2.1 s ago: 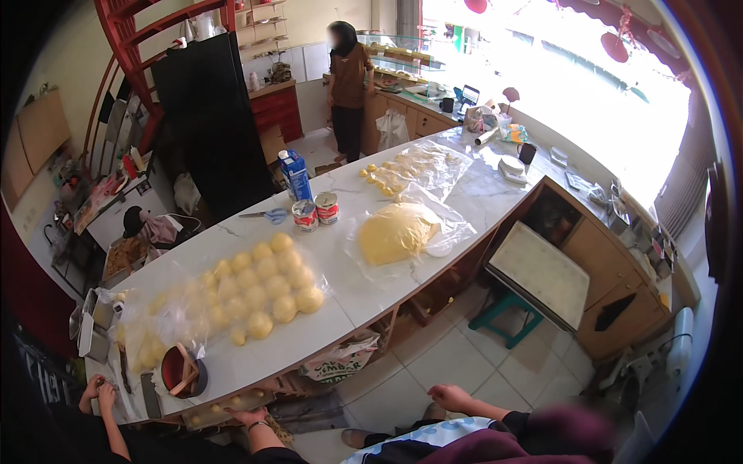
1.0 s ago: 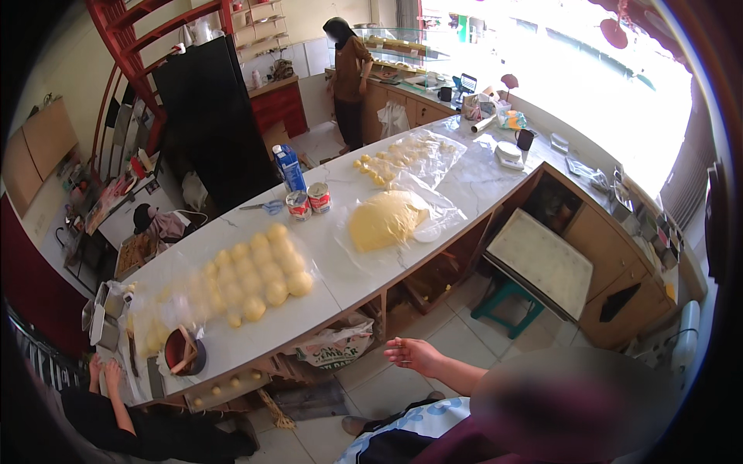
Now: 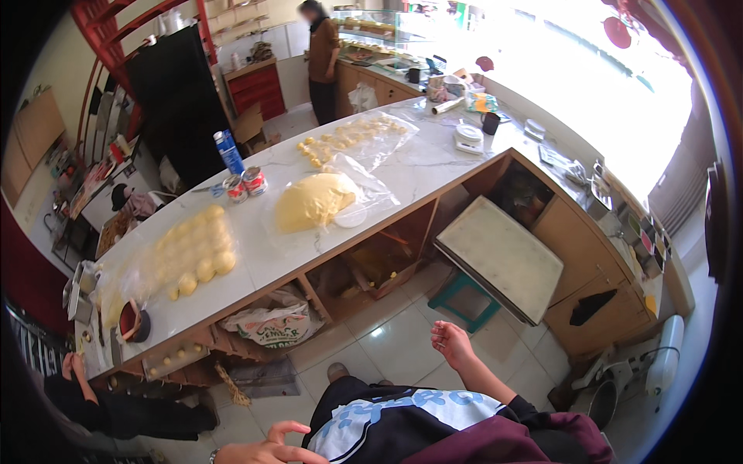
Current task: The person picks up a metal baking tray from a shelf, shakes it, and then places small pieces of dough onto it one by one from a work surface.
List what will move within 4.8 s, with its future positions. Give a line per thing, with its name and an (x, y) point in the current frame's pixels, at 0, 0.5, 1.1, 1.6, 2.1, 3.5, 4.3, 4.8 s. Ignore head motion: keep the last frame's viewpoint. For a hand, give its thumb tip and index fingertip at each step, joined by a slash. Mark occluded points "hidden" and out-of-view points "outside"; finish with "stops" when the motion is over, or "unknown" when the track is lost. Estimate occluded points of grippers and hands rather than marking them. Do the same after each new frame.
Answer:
left hand: outside (291, 455)/(277, 456) (255, 341)/(249, 346) (197, 275)/(180, 279) (185, 225)/(199, 242) (498, 210)/(512, 200) (544, 279)/(552, 280) (407, 330)/(455, 321)
right hand: (443, 323)/(436, 324) (462, 326)/(455, 326) (430, 274)/(424, 275) (413, 248)/(410, 250) (427, 250)/(423, 251) (461, 254)/(460, 256) (452, 314)/(451, 315) (478, 334)/(478, 333)

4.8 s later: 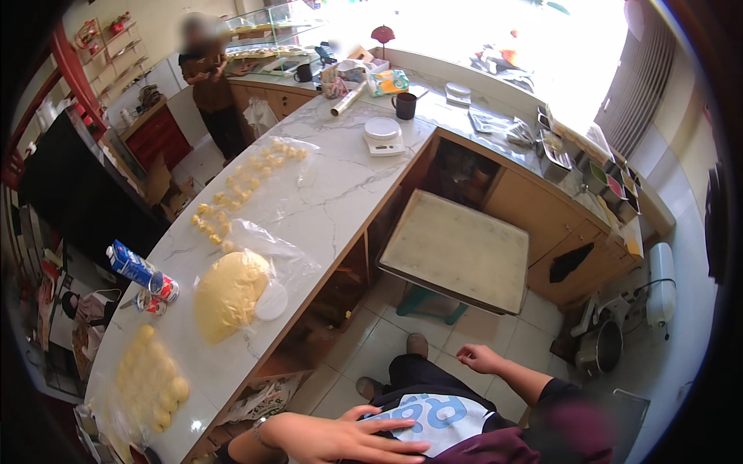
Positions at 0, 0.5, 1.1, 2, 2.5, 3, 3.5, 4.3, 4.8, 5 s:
large metal baking tray: (456, 251) (456, 251) (456, 251) (464, 260) (455, 268) (454, 266) (458, 266) (518, 296) (511, 301) (520, 292)
left hand: outside/(416, 460) (424, 367)/(427, 360) (435, 328)/(431, 331) (384, 274)/(375, 270) (378, 271)/(364, 264) (369, 272)/(356, 275) (414, 286)/(431, 299) (380, 288)/(383, 307) (390, 307)/(390, 326) (400, 306)/(399, 327)
right hand: (459, 359)/(459, 356) (495, 334)/(494, 333) (508, 287)/(507, 294) (521, 306)/(532, 305) (519, 312)/(522, 312) (519, 310)/(523, 310) (531, 300)/(529, 305) (617, 287)/(610, 292) (614, 289)/(608, 290) (627, 283)/(622, 282)

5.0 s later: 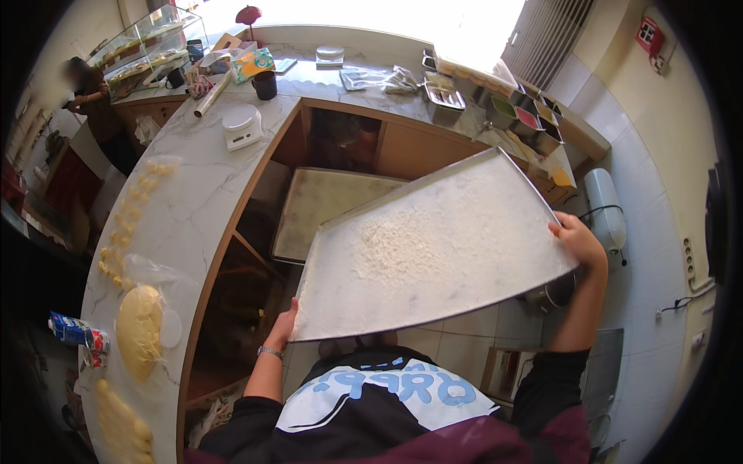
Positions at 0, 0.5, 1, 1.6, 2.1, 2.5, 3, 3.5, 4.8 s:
large metal baking tray: (427, 253) (445, 217) (432, 182) (368, 179) (275, 173) (293, 229) (333, 205) (336, 177) (330, 163)
left hand: (296, 298)/(307, 316) (311, 284)/(327, 294) (289, 244)/(301, 256) (251, 166)/(256, 169) (115, 200)/(130, 129) (137, 198)/(139, 186) (193, 153)/(190, 153) (228, 65)/(230, 67) (400, 31)/(384, 33)
right hand: (553, 230)/(546, 228) (589, 228)/(580, 229) (573, 245)/(559, 244) (473, 275)/(460, 274) (410, 261)/(398, 266) (431, 280)/(414, 295) (441, 247)/(432, 266) (443, 241)/(435, 258) (445, 245)/(425, 269)

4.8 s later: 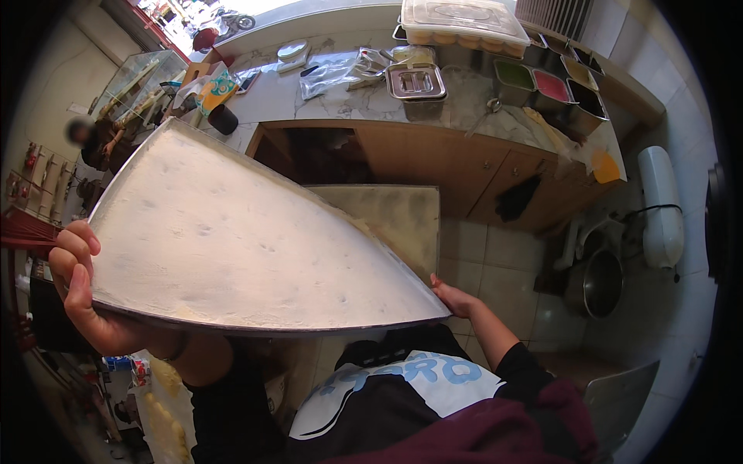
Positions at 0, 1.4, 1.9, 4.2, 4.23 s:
large metal baking tray: (244, 238) (301, 286) (244, 281) (363, 246) (361, 246)
left hand: (77, 276)/(80, 274) (217, 347)/(238, 337) (256, 344)/(268, 324) (271, 239)/(266, 228) (264, 236)/(260, 223)
right hand: (434, 275)/(416, 298) (496, 275)/(495, 268) (585, 214)/(520, 158) (463, 256)/(470, 254) (461, 253)/(466, 252)

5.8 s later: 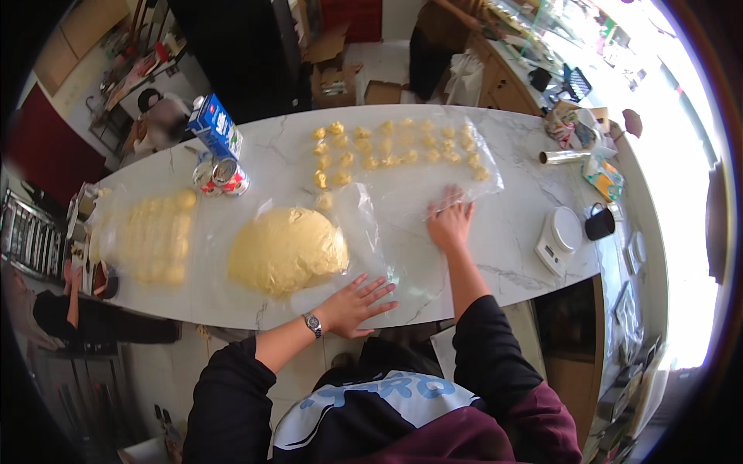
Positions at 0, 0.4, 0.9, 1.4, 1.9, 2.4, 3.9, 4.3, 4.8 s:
small dough piece: hidden hidden (457, 263) (454, 258) hidden hidden (441, 274) (451, 253) (470, 284)
right hand: (435, 202)/(452, 185) (462, 161)/(463, 153) (451, 259)/(464, 253) (460, 239)/(464, 238) (438, 240)/(448, 238) (425, 263)/(433, 260) (450, 268)/(462, 243) (443, 260)/(446, 253) (465, 292)/(478, 271)

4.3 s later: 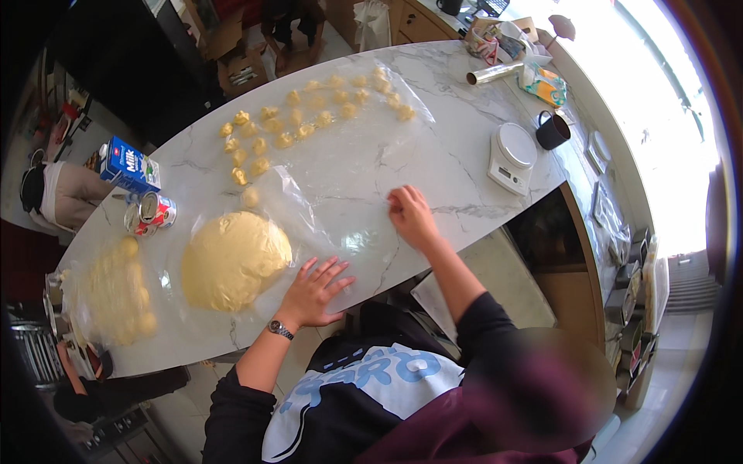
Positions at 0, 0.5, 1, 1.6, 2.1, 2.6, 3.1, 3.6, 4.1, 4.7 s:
small dough piece: (395, 204) (426, 231) (429, 296) stops
small dough piece: (405, 113) (405, 113) (405, 113) (405, 113) (384, 244) hidden hidden hidden (394, 226) (447, 281)
left hand: (342, 311)/(351, 280) (339, 305)/(348, 276) (333, 306)/(344, 276) (339, 315)/(348, 284) (341, 312)/(348, 281) (347, 307)/(348, 276) (258, 300)/(200, 290) (256, 300)/(198, 291) (246, 295)/(194, 286) unknown
right hand: (390, 213)/(390, 205) (423, 240)/(430, 213) (422, 300)/(429, 289) (408, 157)/(415, 138) (376, 241)/(379, 226) (359, 207)/(362, 202) (352, 241)/(356, 234) (385, 226)/(388, 221) (396, 240)/(401, 205) (441, 287)/(449, 273)

